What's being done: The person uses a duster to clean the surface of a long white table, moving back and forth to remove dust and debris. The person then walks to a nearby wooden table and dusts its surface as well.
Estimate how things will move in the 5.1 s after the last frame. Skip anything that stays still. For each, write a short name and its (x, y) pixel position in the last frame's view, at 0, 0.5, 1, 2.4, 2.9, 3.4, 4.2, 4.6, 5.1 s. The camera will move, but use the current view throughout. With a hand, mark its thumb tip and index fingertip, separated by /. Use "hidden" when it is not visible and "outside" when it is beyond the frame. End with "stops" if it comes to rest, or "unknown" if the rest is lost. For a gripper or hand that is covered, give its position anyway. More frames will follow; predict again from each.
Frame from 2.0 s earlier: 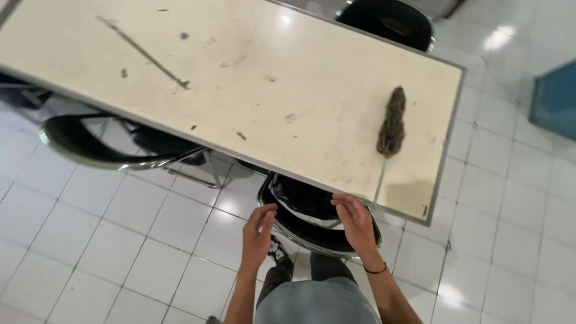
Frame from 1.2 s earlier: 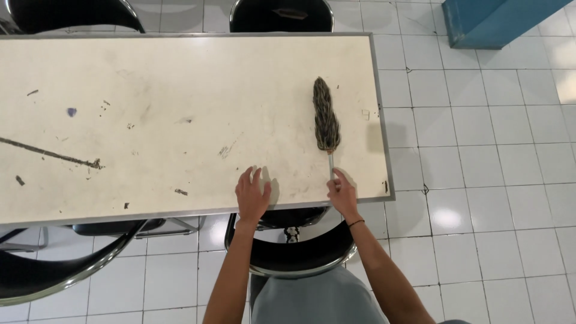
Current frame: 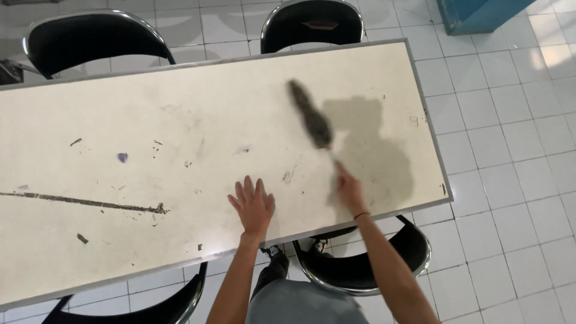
gray feather duster: (316, 126) (321, 122) (358, 110) (341, 100) (399, 121) (341, 156) (436, 185) (309, 201) (446, 184)
left hand: (270, 196)/(260, 181) (294, 185)/(281, 168) (311, 182)/(295, 165) (310, 185)/(295, 165) (309, 185)/(293, 164) (307, 196)/(292, 181) (306, 215)/(294, 202) (309, 220)/(297, 209) (312, 220)/(302, 209)
right hand: (342, 179)/(337, 164) (338, 181)/(336, 158) (371, 168)/(369, 148) (361, 153)/(355, 139) (412, 174)/(407, 159) (357, 210)/(353, 192) (413, 230)/(420, 217) (346, 244)/(338, 228) (414, 224)/(421, 213)

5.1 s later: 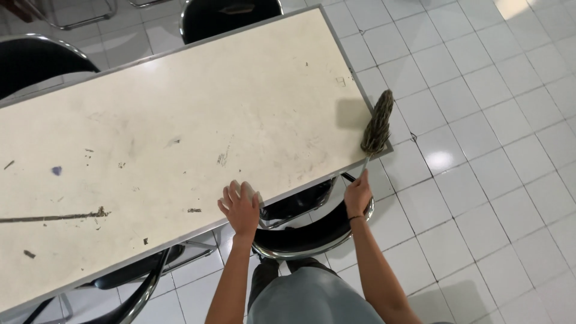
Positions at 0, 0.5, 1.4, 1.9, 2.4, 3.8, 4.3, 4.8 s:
gray feather duster: (376, 133) (214, 187) (146, 206) (268, 140) (61, 219) (171, 100) outside (125, 155)
left hand: (256, 194)/(243, 185) (235, 205)/(222, 202) (161, 238)/(147, 230) (143, 245)/(122, 235) (113, 232)/(98, 231) (53, 234)/(40, 225) (36, 262)/(18, 251) (34, 261)/(18, 251)
right hand: (357, 179)/(364, 168) (269, 211)/(257, 199) (194, 243)/(195, 249) (262, 188)/(268, 178) (128, 226)/(118, 223) (178, 151)/(183, 140) (15, 257)/outside (142, 211)/(147, 195)

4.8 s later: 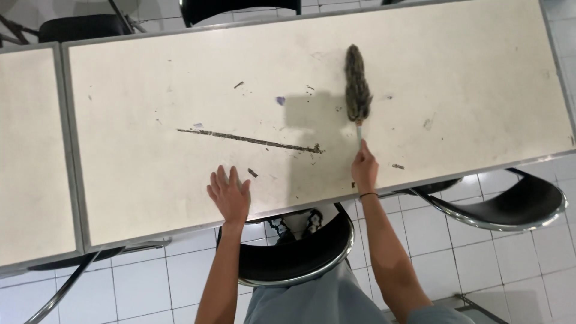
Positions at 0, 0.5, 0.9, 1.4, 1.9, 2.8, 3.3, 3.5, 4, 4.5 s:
gray feather duster: (357, 97) (242, 169) (373, 150) (273, 197) (365, 157) (270, 152) (99, 197) (132, 159) (222, 96) (130, 96)
left hand: (249, 181)/(234, 169) (266, 194)/(245, 182) (291, 202)/(272, 186) (274, 220)/(256, 204) (252, 222)/(236, 209) (137, 243)/(116, 233) (129, 229)/(116, 219) (135, 216)/(120, 206) (124, 191)/(113, 182) (100, 170)/(89, 157)
right hand: (360, 155)/(361, 141) (292, 208)/(281, 190) (383, 212)/(383, 194) (320, 237)/(308, 220) (361, 211)/(362, 196) (270, 212)/(274, 198) (156, 237)/(148, 222) (181, 207)/(175, 191) (223, 153)/(230, 140) (163, 147)/(163, 137)

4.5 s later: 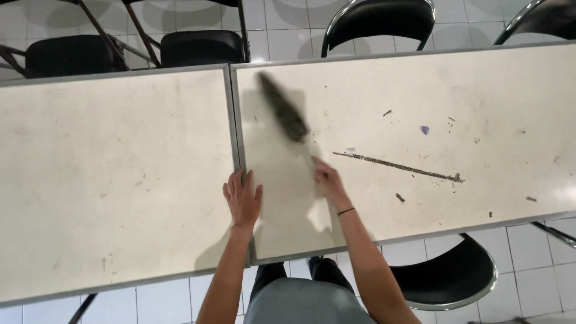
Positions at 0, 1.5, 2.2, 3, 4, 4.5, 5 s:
gray feather duster: (289, 118) (312, 143) (241, 219) (118, 252) (124, 239) (219, 193) (79, 209)
left hand: (260, 186)/(251, 174) (244, 216)/(237, 206) (244, 262)/(234, 250) (147, 272)/(141, 263) (139, 267)/(110, 252) (135, 270)/(106, 256) (82, 275)/(63, 259)
right hand: (316, 168)/(312, 157) (316, 204)/(319, 188) (284, 268)/(278, 251) (179, 288)/(168, 274) (175, 281)/(168, 264) (226, 255)/(232, 236) (114, 268)/(114, 248)

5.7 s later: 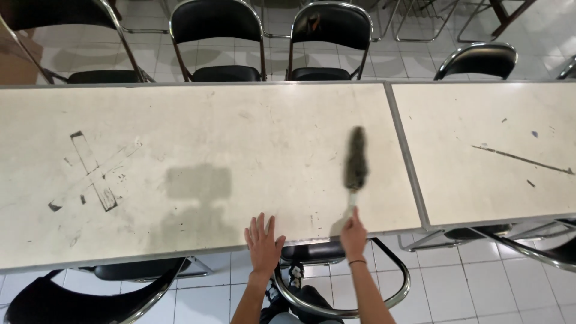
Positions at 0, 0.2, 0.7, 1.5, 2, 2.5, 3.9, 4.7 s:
gray feather duster: (356, 167) (291, 174) (342, 158) (297, 186) (347, 144) (282, 158) (291, 121) (331, 137)
left hand: (283, 236)/(272, 217) (283, 237)/(273, 218) (278, 222)/(268, 207) (291, 220)/(280, 204) (285, 211)/(276, 198) (279, 210)/(274, 198) (289, 171)/(283, 152) (331, 187)/(328, 168)
right hand: (350, 220)/(351, 212) (311, 224)/(310, 210) (363, 206)/(359, 193) (332, 231)/(323, 216) (349, 197)/(349, 184) (309, 204)/(302, 189) (308, 166)/(307, 156) (351, 185)/(349, 174)

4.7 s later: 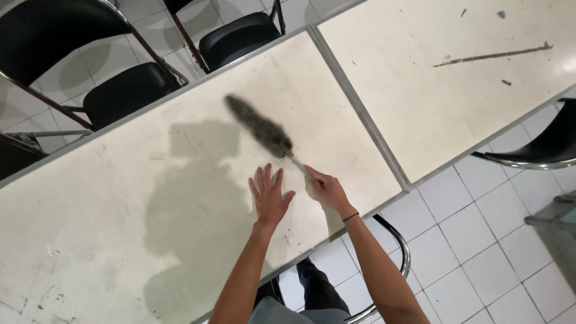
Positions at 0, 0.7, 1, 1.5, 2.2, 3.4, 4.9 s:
gray feather duster: (268, 134) (315, 138) (323, 164) (296, 171) (328, 183) (138, 288) (229, 168)
left hand: (293, 192)/(281, 172) (298, 208)/(287, 191) (295, 226)/(281, 210) (262, 251)/(254, 241) (194, 301)/(184, 290) outside (127, 298)/(111, 290)
right hand: (313, 181)/(306, 167) (337, 198)/(331, 185) (358, 214)/(351, 209) (323, 227)/(320, 212) (326, 237)/(329, 222) outside/(178, 313) (230, 222)/(238, 208)

